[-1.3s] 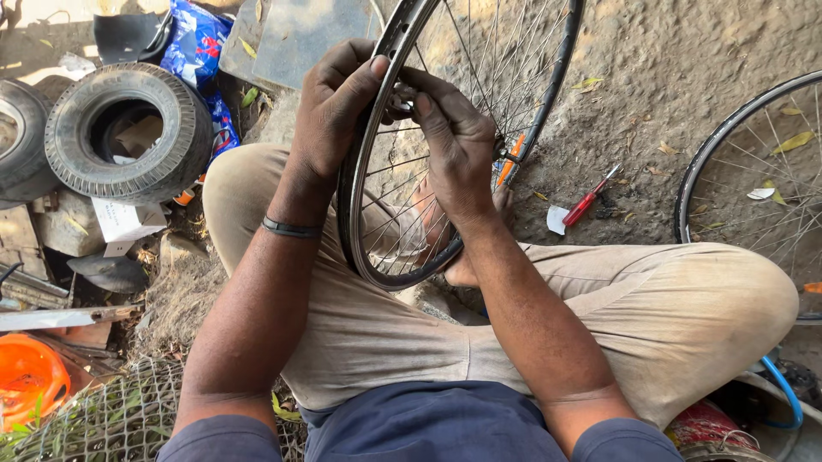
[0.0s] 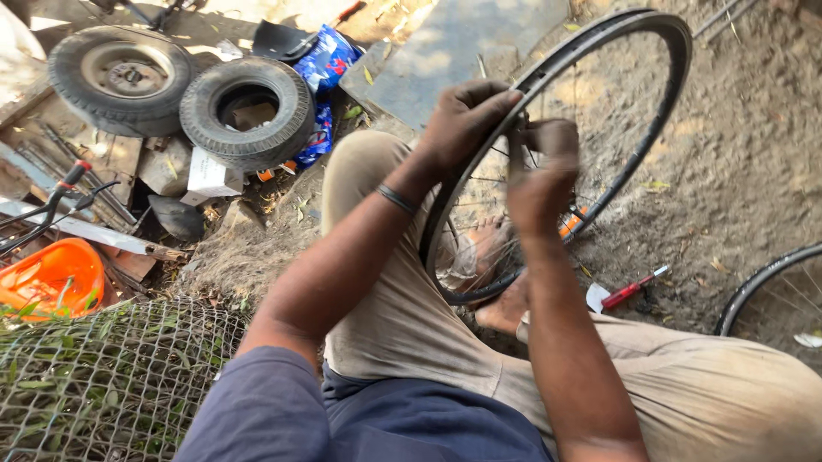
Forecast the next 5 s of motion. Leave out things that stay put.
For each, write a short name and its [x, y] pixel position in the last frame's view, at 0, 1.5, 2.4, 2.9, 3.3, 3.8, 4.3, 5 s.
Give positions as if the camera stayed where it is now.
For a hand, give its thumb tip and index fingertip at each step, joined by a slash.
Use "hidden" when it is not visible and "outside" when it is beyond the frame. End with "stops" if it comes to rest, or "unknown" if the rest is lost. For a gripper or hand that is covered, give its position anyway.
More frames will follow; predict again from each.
spoked bicycle wheel without tire: [555, 160] [522, 225] [521, 223] [520, 229] [521, 226] [512, 226] [527, 196] [527, 190]
round metal spoke wrench: [523, 124] [463, 193] [462, 186] [468, 195] [469, 194] [464, 192] [481, 185] [486, 183]
left hand: [524, 88]/[532, 94] [457, 166]/[455, 172] [455, 154]/[456, 165] [459, 166]/[456, 169] [453, 177]/[450, 169] [449, 175]/[444, 124] [464, 163]/[459, 133] [451, 189]/[444, 214]
right hand: [510, 123]/[528, 129] [462, 206]/[471, 190] [430, 184]/[477, 171] [464, 182]/[479, 189] [456, 186]/[477, 191] [451, 205]/[471, 180] [465, 170]/[489, 183] [473, 200]/[488, 184]

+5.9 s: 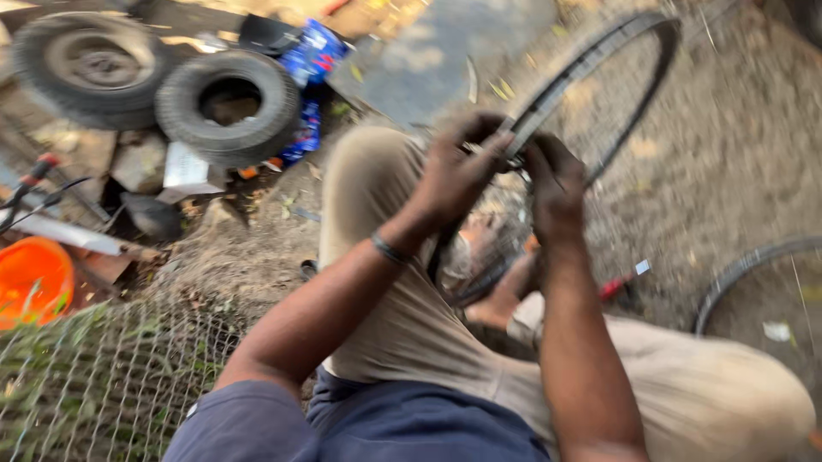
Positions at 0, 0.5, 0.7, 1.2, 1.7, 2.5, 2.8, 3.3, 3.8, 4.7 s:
spoked bicycle wheel without tire: [546, 164] [549, 196] [537, 172] [547, 162] [535, 155] [548, 181] [548, 168] [561, 157] stops
round metal spoke wrench: [516, 160] [510, 170] [516, 166] [530, 155] [533, 150] [611, 144] [550, 143] [507, 146] [519, 157] [537, 136]
left hand: [511, 134]/[511, 127] [499, 152]/[499, 140] [494, 150]/[496, 143] [518, 137]/[508, 140] [521, 131]/[511, 129] [497, 163]/[499, 179] [519, 113]/[520, 133] [500, 130]/[508, 119] [510, 134]/[513, 130] [540, 108]/[531, 140]
right hand: [526, 139]/[512, 136] [494, 162]/[518, 156] [502, 168]/[520, 160] [544, 150]/[537, 149] [539, 149]/[543, 156] [587, 149]/[610, 148] [544, 147]/[554, 123] [514, 136]/[503, 120] [503, 141]/[523, 145] [548, 150]/[556, 132]

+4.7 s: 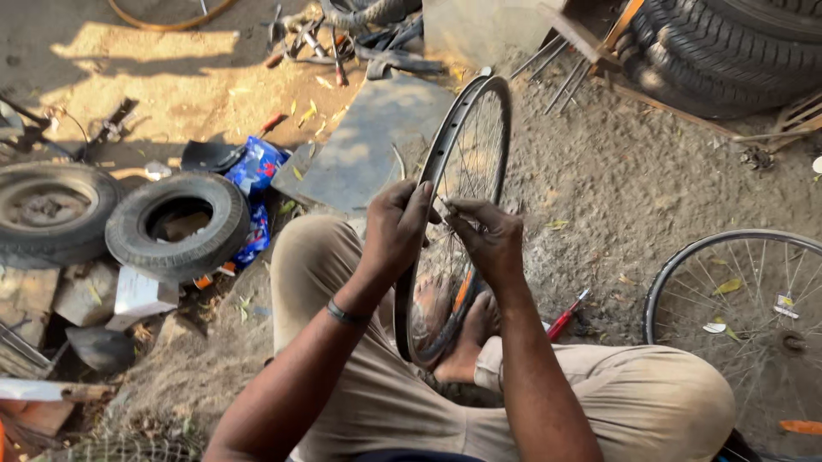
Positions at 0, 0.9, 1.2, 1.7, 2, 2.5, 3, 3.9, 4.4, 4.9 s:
spoked bicycle wheel without tire: [456, 221] [449, 221] [452, 222] [449, 219] [448, 219] [451, 228] [465, 239] [449, 222] [442, 219] [440, 221]
left hand: [431, 186]/[433, 211] [423, 205]/[431, 201] [429, 207]/[430, 191] [424, 199]/[422, 190] [421, 208]/[414, 190] [428, 221]/[426, 208] [457, 235]/[456, 238] [437, 182]/[430, 188] [435, 189]/[429, 177] [427, 187]/[422, 166]
right hand: [452, 216]/[454, 201] [445, 211]/[439, 199] [454, 212]/[443, 197] [457, 202]/[451, 193] [451, 216]/[449, 204] [452, 217]/[454, 210] [489, 202]/[492, 187] [446, 208]/[452, 194] [459, 205]/[453, 193] [431, 207]/[435, 200]

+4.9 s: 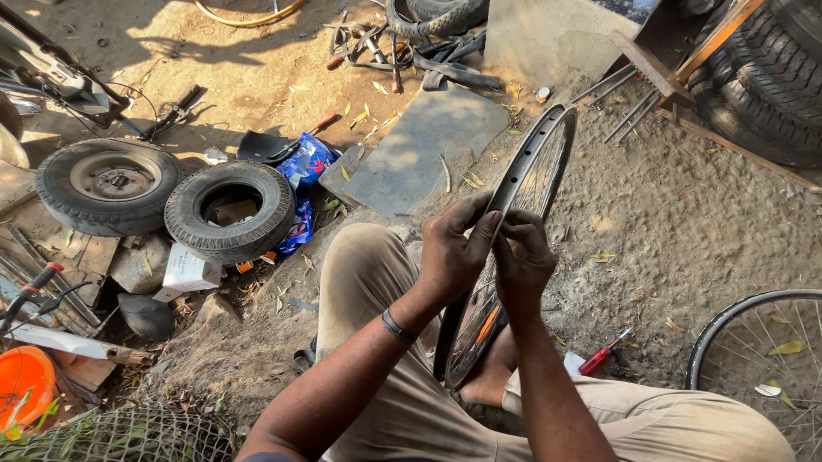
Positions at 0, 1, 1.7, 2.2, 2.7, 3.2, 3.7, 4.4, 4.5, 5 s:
spoked bicycle wheel without tire: [503, 248] [534, 261] [525, 276] [519, 272] [510, 266] [506, 267] [546, 292] [551, 260] [544, 257] [531, 250]
round metal spoke wrench: hidden hidden [513, 247] [509, 242] [489, 240] [483, 242] [554, 272] [517, 242] [515, 238] [519, 234]
left hand: [495, 212]/[492, 190] [533, 230]/[523, 244] [502, 241]/[499, 226] [501, 236]/[499, 231] [479, 233]/[479, 226] [470, 236]/[471, 231] [529, 311]/[537, 291] [520, 237]/[528, 229] [512, 229]/[522, 226] [502, 231]/[494, 212]
right hand: [492, 231]/[497, 225] [529, 241]/[535, 228] [512, 252]/[516, 231] [492, 248]/[510, 248] [485, 252]/[490, 236] [472, 254]/[485, 252] [553, 272]/[558, 268] [522, 242]/[525, 222] [517, 248]/[519, 227] [515, 236]/[517, 226]

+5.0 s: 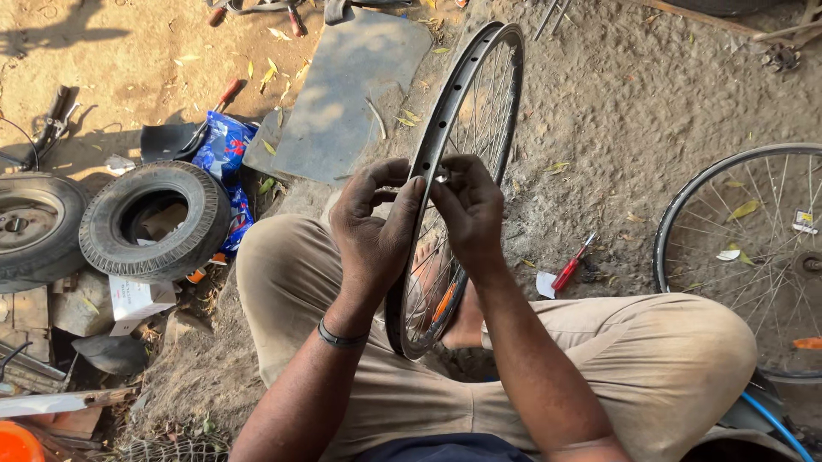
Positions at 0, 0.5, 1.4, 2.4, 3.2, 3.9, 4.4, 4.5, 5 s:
spoked bicycle wheel without tire: [452, 195] [452, 194] [476, 186] [459, 178] [479, 200] [483, 205] [481, 216] stops
round metal spoke wrench: [441, 176] [427, 179] [490, 152] hidden [449, 172] [437, 180] [418, 190] stops
left hand: [415, 182]/[402, 162] [407, 178]/[402, 149] [465, 159]/[460, 153] [446, 172]/[434, 148] [423, 198]/[418, 169] [408, 202]/[405, 177] [395, 211]/[394, 186] [390, 211]/[388, 185] [394, 216]/[385, 183]
right hand: [436, 180]/[437, 167] [425, 187]/[430, 189] [485, 158]/[499, 153] [472, 156]/[474, 148] [462, 167]/[448, 157] [450, 184]/[440, 163] [432, 180]/[417, 177] stops

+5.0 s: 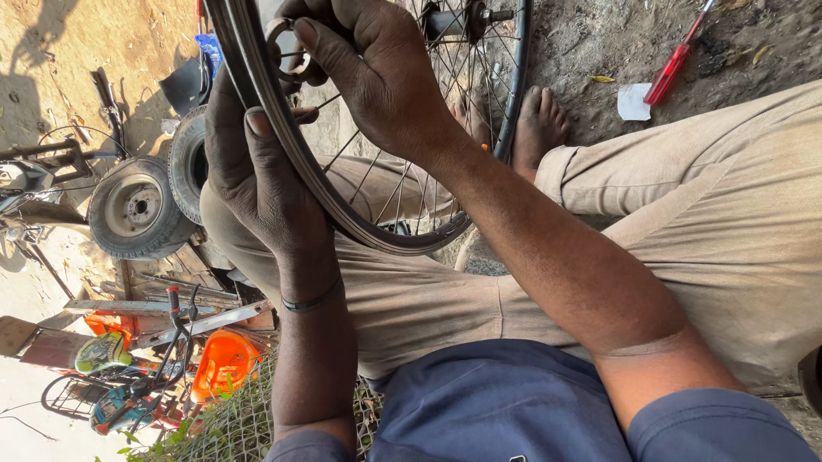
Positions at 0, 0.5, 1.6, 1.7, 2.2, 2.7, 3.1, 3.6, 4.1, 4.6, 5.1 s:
spoked bicycle wheel without tire: [408, 51] [404, 61] [392, 61] [388, 61] [384, 51] outside [296, 24] [330, 32] [326, 35] [330, 31] [329, 21]
round metal spoke wrench: [290, 49] [293, 63] [271, 84] [275, 67] [279, 61] [302, 17] [286, 21] [289, 12] [296, 11] [282, 17] [287, 30]
left hand: [251, 117]/[236, 67] [255, 122]/[248, 74] [242, 119]/[245, 78] [240, 118]/[240, 70] [244, 111]/[241, 70] [271, 64]/[251, 30] [250, 70]/[231, 34] [265, 54]/[247, 17] [260, 59]/[242, 15] [256, 59]/[244, 19] [255, 70]/[248, 34]
right hand: [304, 37]/[290, 28] [312, 52]/[298, 35] [283, 103]/[279, 71] [283, 100]/[299, 73] [282, 94]/[305, 59] [312, 46]/[328, 15] [318, 45]/[317, 18] [308, 27]/outside [321, 30]/outside [303, 40]/[303, 7] [312, 49]/[317, 24]

